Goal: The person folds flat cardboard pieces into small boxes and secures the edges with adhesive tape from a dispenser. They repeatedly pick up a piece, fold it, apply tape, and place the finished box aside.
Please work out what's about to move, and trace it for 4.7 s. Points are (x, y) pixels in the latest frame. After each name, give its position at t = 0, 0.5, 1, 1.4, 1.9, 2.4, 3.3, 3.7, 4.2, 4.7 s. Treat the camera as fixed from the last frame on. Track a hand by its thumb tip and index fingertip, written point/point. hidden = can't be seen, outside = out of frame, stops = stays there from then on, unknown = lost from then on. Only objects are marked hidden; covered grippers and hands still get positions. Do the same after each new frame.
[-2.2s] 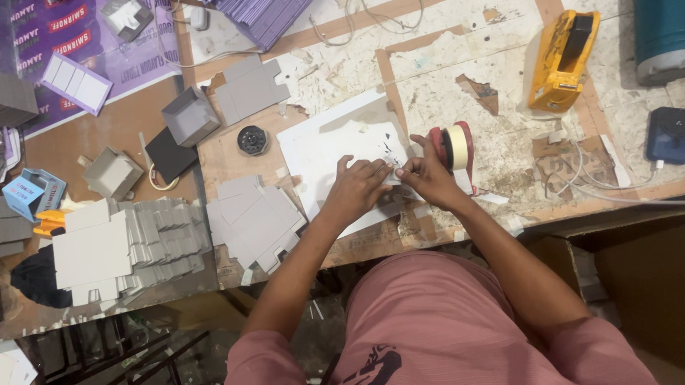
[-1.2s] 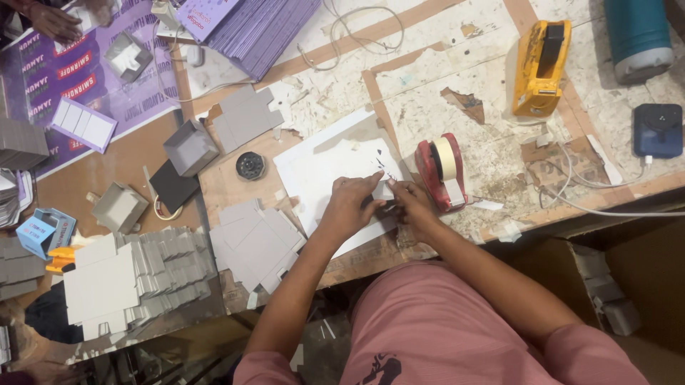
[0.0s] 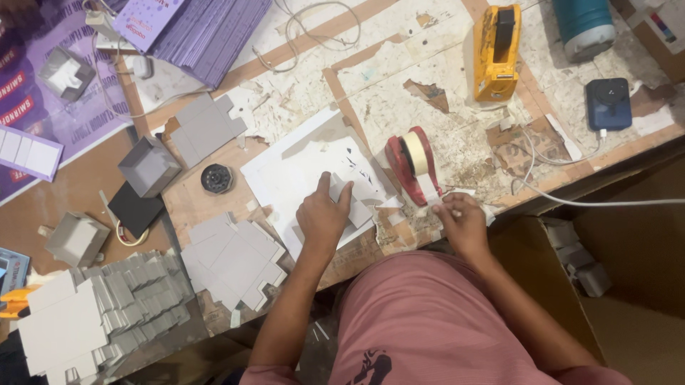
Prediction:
small grey cardboard box: (351, 203) (358, 215) (356, 203) (358, 202) (359, 201) (359, 205) (357, 204) (356, 205) (353, 205) (347, 208)
left hand: (351, 184)/(328, 173) (361, 200)/(357, 191) (358, 206)/(351, 186) (361, 215)/(364, 184) (363, 215)/(365, 186) (364, 216)/(365, 188) (362, 220)/(356, 174) (361, 219)/(357, 177) (357, 220)/(356, 193) (359, 240)/(358, 238)
right hand: (438, 210)/(438, 212) (393, 240)/(389, 221) (366, 202)/(366, 177) (367, 200)/(367, 175) (384, 204)/(381, 199) (369, 205)/(378, 167) (367, 205)/(363, 199) (374, 198)/(365, 194) (370, 197)/(364, 186) (377, 217)/(374, 185)

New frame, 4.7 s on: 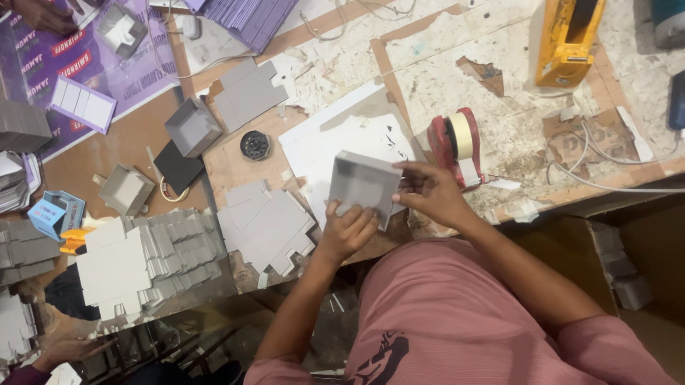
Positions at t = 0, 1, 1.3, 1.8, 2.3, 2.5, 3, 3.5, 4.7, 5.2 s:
grey cardboard box blank: (270, 227) (261, 239) (267, 239) (265, 227) (255, 200) (266, 205) (332, 197) (344, 183) (350, 184) (351, 181)
left hand: (374, 222)/(373, 219) (270, 225)/(233, 213) (260, 221)/(238, 219) (236, 208)/(231, 215) (236, 196)/(244, 200) (254, 200)/(258, 210) (336, 208)/(334, 178) (351, 198)/(343, 164) stops
right hand: (394, 199)/(392, 166) (594, 260)/(596, 229) (573, 222)/(591, 198) (462, 244)/(464, 228) (319, 230)/(295, 208) (332, 197)/(315, 186) (366, 186)/(353, 169) (376, 187)/(358, 159) stops

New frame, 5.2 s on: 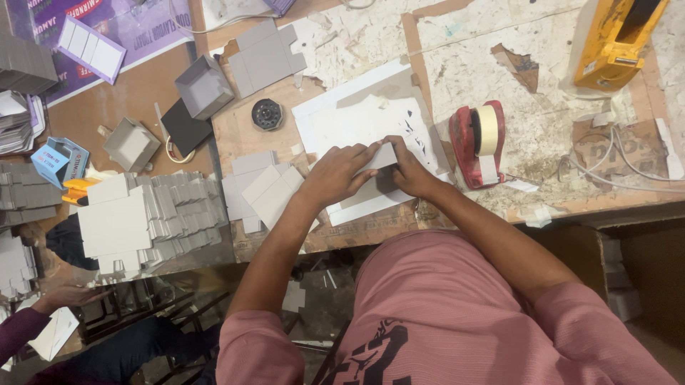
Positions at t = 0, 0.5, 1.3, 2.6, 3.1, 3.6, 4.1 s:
right hand: (398, 169)/(385, 141) (410, 177)/(400, 151) (503, 175)/(503, 170) (529, 193)/(530, 194) (486, 167)/(481, 167) (492, 180)/(486, 185) (492, 197)/(492, 201)

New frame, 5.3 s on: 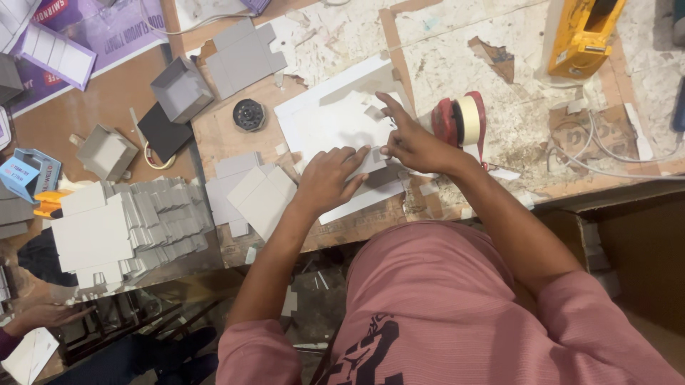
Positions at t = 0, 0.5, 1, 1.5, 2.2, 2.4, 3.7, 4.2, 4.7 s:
grey cardboard box blank: (372, 163) (369, 167) (371, 161) (375, 164) (389, 165) stops
left hand: (365, 176)/(367, 146) (366, 177)/(368, 147) (367, 176)/(367, 145) (384, 152)/(353, 124) (390, 183)/(398, 147) (390, 182)/(400, 148) (400, 179)/(398, 149) stops
right hand: (383, 152)/(379, 95) (375, 160)/(372, 111) (383, 151)/(389, 123) (395, 228)/(387, 194) (405, 170)/(401, 168) (400, 163)/(393, 158) (400, 161)/(395, 156) (406, 159)/(414, 136) (408, 165)/(420, 143)

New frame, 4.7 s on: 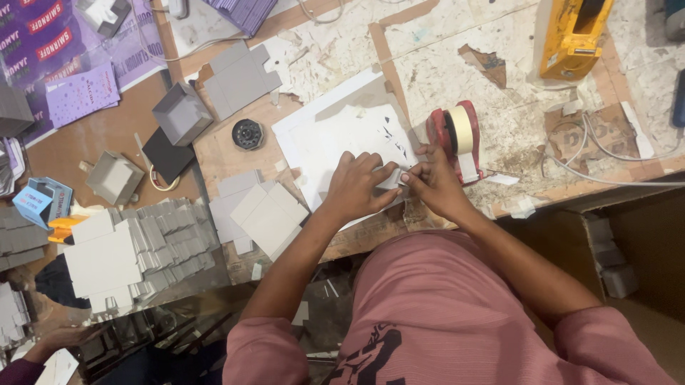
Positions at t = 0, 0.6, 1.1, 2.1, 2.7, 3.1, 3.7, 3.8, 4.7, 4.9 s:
grey cardboard box blank: (390, 180) (390, 181) (373, 167) (380, 183) (385, 184) (386, 189) stops
left hand: (397, 193)/(393, 167) (399, 197)/(390, 161) (391, 210)/(391, 192) (390, 193)/(384, 166) (394, 191)/(389, 163) stops
right hand: (405, 177)/(416, 154) (394, 179)/(399, 172) (408, 176)/(415, 152) (471, 165)/(478, 159) (476, 185)/(471, 186) (475, 192)/(471, 195) (468, 177)/(490, 153) (469, 172)/(510, 132) (474, 209)/(495, 170) (421, 195)/(440, 143)

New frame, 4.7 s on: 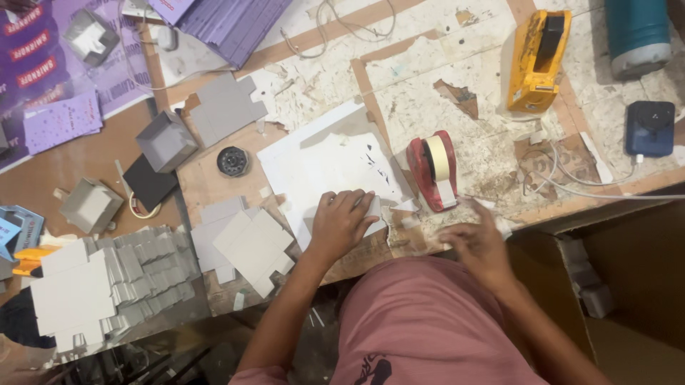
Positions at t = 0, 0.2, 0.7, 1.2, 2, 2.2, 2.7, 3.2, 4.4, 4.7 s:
grey cardboard box blank: (370, 214) (372, 216) (371, 214) (373, 214) (357, 232) (355, 228) (371, 210) (378, 213) (384, 204) (382, 200)
left hand: (376, 218)/(371, 193) (377, 220)/(371, 195) (376, 222)/(370, 194) (379, 223)/(366, 184) (348, 206)/(337, 206) (340, 201)/(333, 215) (337, 197)/(332, 212) (379, 242)/(368, 208) (383, 234)/(377, 204) (382, 228)/(375, 201)
right hand: (450, 236)/(468, 199) (401, 222)/(417, 174) (382, 206)/(403, 148) (369, 210)/(384, 159) (385, 245)/(381, 192) (384, 236)/(380, 195) (390, 207)/(388, 170) (391, 202)/(383, 166) (397, 195)/(391, 170) (395, 191)/(390, 164)

